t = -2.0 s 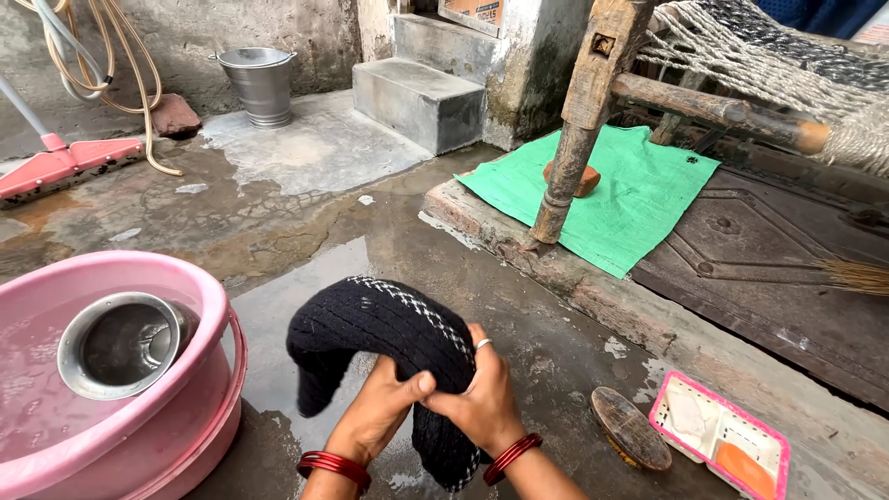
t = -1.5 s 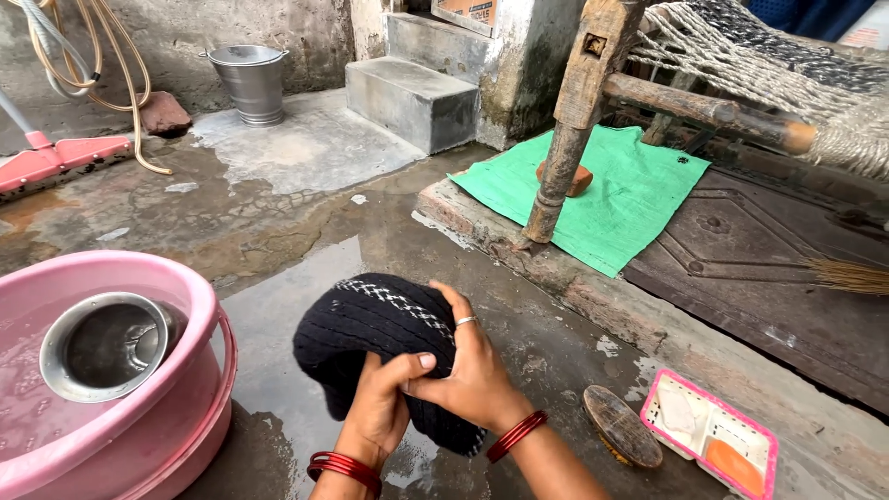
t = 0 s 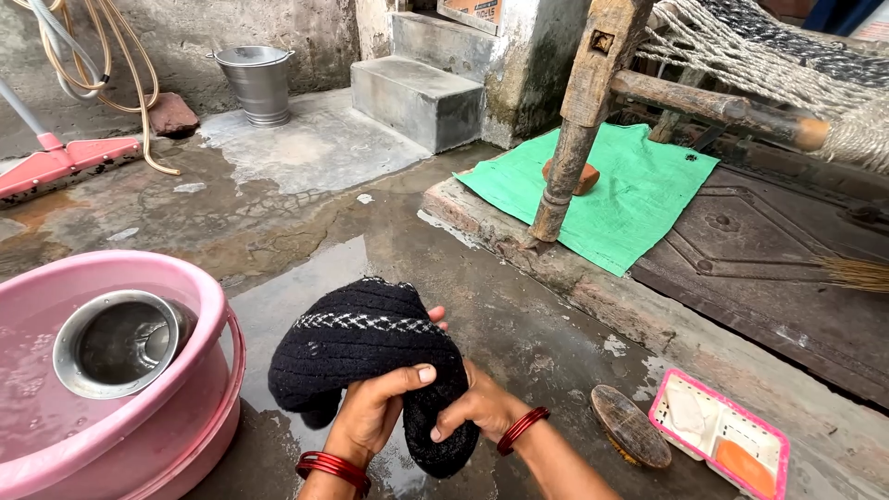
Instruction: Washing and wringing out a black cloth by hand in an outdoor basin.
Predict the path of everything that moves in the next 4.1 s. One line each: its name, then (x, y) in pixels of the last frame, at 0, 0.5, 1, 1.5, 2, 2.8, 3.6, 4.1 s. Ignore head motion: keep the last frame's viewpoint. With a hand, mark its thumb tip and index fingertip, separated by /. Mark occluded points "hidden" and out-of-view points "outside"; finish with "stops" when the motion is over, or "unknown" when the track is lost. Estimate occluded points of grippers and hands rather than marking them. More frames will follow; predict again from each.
black knitted cloth with white patterned stripes: (369, 347) (317, 342) (313, 342) (350, 368) (370, 361) stops
left hand: (427, 373)/(430, 315) (372, 318)/(369, 304) (362, 311)/(361, 298) (436, 353)/(436, 338) (458, 384)/(459, 367) (457, 392)/(458, 376) (445, 398)/(448, 380) (440, 403)/(443, 383)
right hand: (442, 432)/(418, 360) (417, 414)/(420, 351) (450, 348)/(453, 336) (480, 307)/(476, 288) (467, 325)/(447, 332) (465, 337)/(451, 347) (464, 344)/(451, 353) (461, 349)/(445, 356)

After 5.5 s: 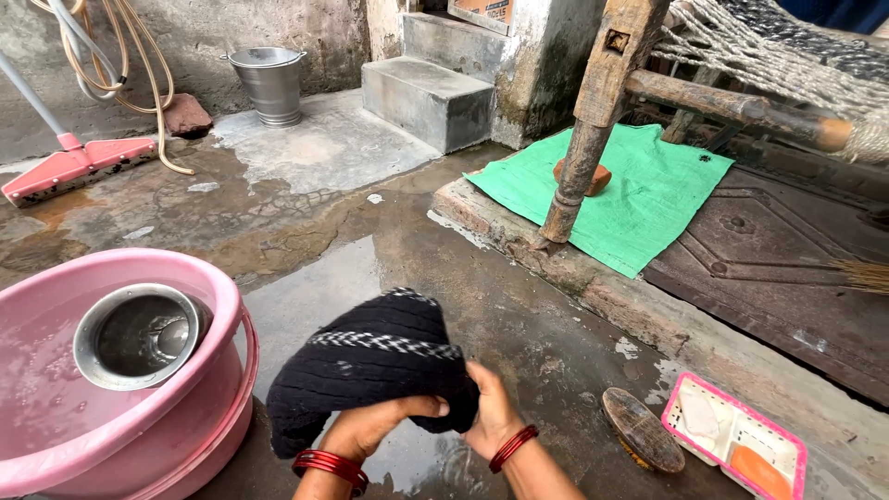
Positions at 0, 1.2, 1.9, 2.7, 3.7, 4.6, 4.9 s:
black knitted cloth with white patterned stripes: (372, 364) (429, 394) (438, 371) (453, 350) (408, 305) (401, 338) (429, 338)
left hand: (439, 408)/(442, 393) (391, 491)/(439, 461) (431, 391)/(441, 371) (427, 416)/(442, 365) (386, 334)/(426, 331) (382, 340)/(437, 356) (398, 372)/(471, 384)
right hand: (465, 358)/(438, 365) (448, 331)/(448, 320) (491, 359)/(513, 356) (488, 242)/(466, 249) (394, 317)/(437, 250) (473, 274)/(437, 295) (510, 266)/(397, 280)

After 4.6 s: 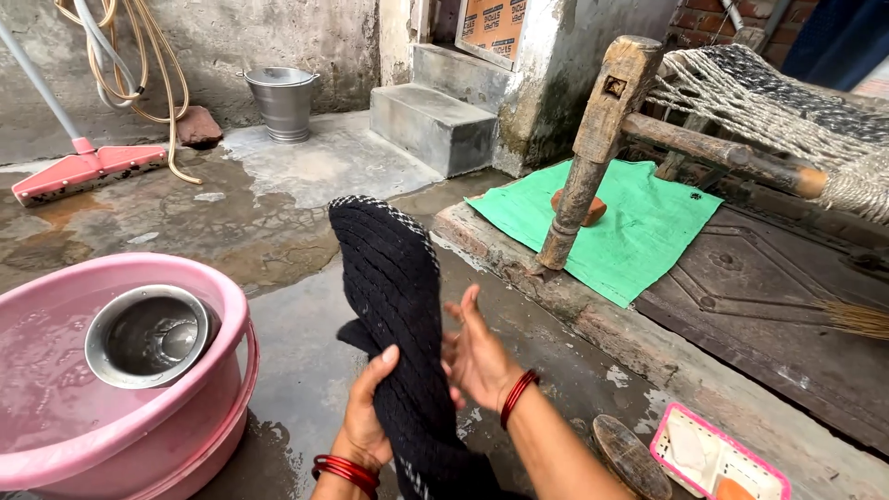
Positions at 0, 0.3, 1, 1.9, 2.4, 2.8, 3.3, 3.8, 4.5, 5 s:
black knitted cloth with white patterned stripes: (407, 347) (435, 348) (445, 353) (455, 355) (455, 363) (447, 356) (424, 371) (455, 367) (469, 365) (471, 360)
left hand: (390, 347)/(440, 367) (404, 379)/(472, 395) (448, 380)/(417, 356) (498, 382)/(404, 330) (489, 372)/(407, 338) (483, 360)/(404, 337) (411, 358)/(445, 364) (434, 394)/(476, 401) (500, 405)/(433, 318) (507, 386)/(434, 325)
right hand: (480, 290)/(441, 308) (516, 283)/(407, 291) (425, 304)/(436, 263) (434, 298)/(460, 259) (419, 304)/(452, 263) (453, 252)/(449, 248) (505, 274)/(459, 294) (528, 267)/(439, 262) (463, 267)/(495, 243) (464, 269)/(498, 241)

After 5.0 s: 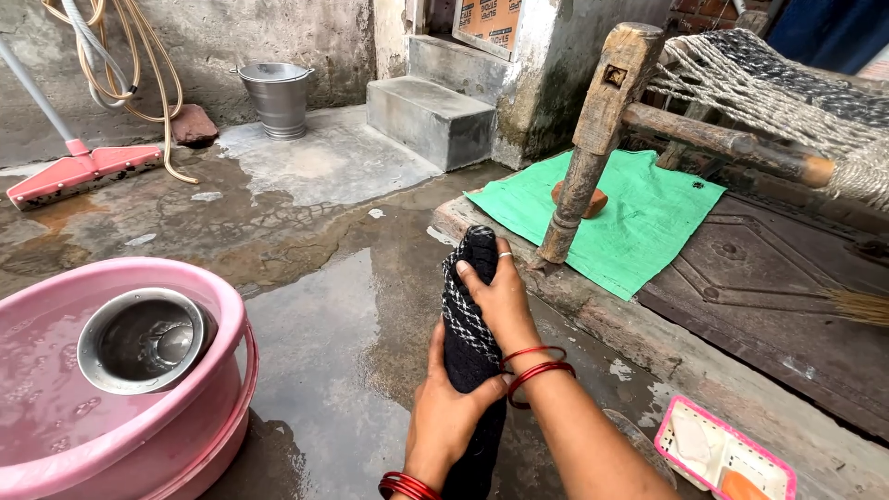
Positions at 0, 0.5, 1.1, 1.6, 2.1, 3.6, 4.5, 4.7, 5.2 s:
black knitted cloth with white patterned stripes: (469, 358) (433, 354) (472, 365) (480, 359) (479, 355) (430, 333) (318, 306) (348, 316) (394, 325)
left hand: (505, 385)/(431, 325) (444, 373)/(401, 329) (486, 401)/(461, 339) (514, 389)/(441, 340) (513, 380)/(444, 336) (450, 336)/(431, 313) (348, 281)/(302, 281) (362, 289)/(323, 287) (401, 298)/(404, 284)
right hand: (460, 266)/(493, 237) (470, 257)/(460, 237) (454, 274)/(449, 246) (459, 257)/(470, 252) (460, 251)/(474, 248) (469, 249)/(452, 227) (391, 424)/(445, 332) (408, 396)/(477, 310) (422, 413)/(428, 351)

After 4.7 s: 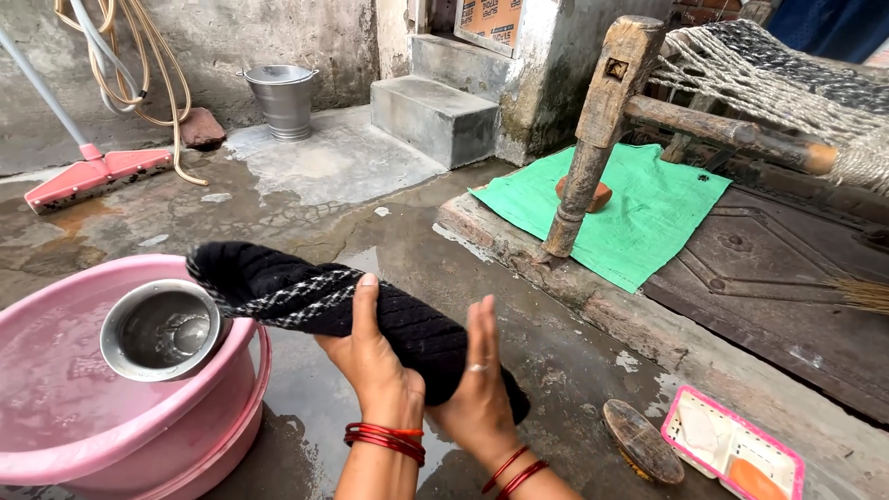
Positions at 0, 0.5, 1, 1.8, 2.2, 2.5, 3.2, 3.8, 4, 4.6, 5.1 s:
black knitted cloth with white patterned stripes: (354, 308) (399, 318) (399, 331) (400, 334) (420, 307) (395, 313) (381, 326) (320, 321) (305, 318) (387, 314) (388, 329)
left hand: (367, 281)/(329, 281) (405, 290)/(408, 277) (391, 309)/(413, 301) (394, 301)/(413, 294) (397, 302)/(406, 295) (397, 304)/(378, 274) (399, 325)/(376, 296) (389, 296)/(331, 286) (395, 298)/(351, 285) (386, 319)/(385, 288) (382, 336)/(393, 283)
right hand: (413, 388)/(480, 303) (427, 405)/(433, 344) (431, 433)/(427, 374) (423, 426)/(428, 351) (436, 348)/(468, 305) (431, 389)/(443, 326) (410, 412)/(439, 335) (424, 367)/(478, 301) (406, 369)/(496, 277) (421, 408)/(428, 330) (425, 438)/(418, 340)

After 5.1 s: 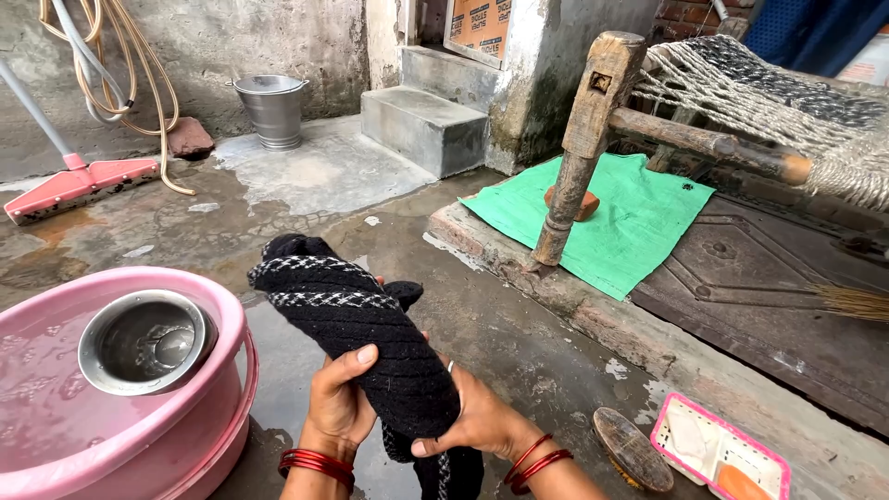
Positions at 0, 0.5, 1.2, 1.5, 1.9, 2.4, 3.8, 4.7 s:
black knitted cloth with white patterned stripes: (378, 340) (400, 337) (376, 316) (369, 327) (386, 345) (389, 358) (409, 363) (379, 348)
left hand: (371, 349)/(383, 294) (366, 310)/(391, 314) (368, 315)/(377, 297) (350, 342)/(362, 307) (349, 356)/(394, 323) (343, 360)/(358, 329) (398, 366)/(418, 347) (410, 365)/(406, 319)
right hand: (415, 452)/(408, 351) (404, 423)/(429, 352) (394, 404)/(429, 318) (385, 440)/(413, 334) (395, 459)/(390, 368) (420, 421)/(441, 358) (409, 410)/(420, 333) (412, 408)/(430, 352)

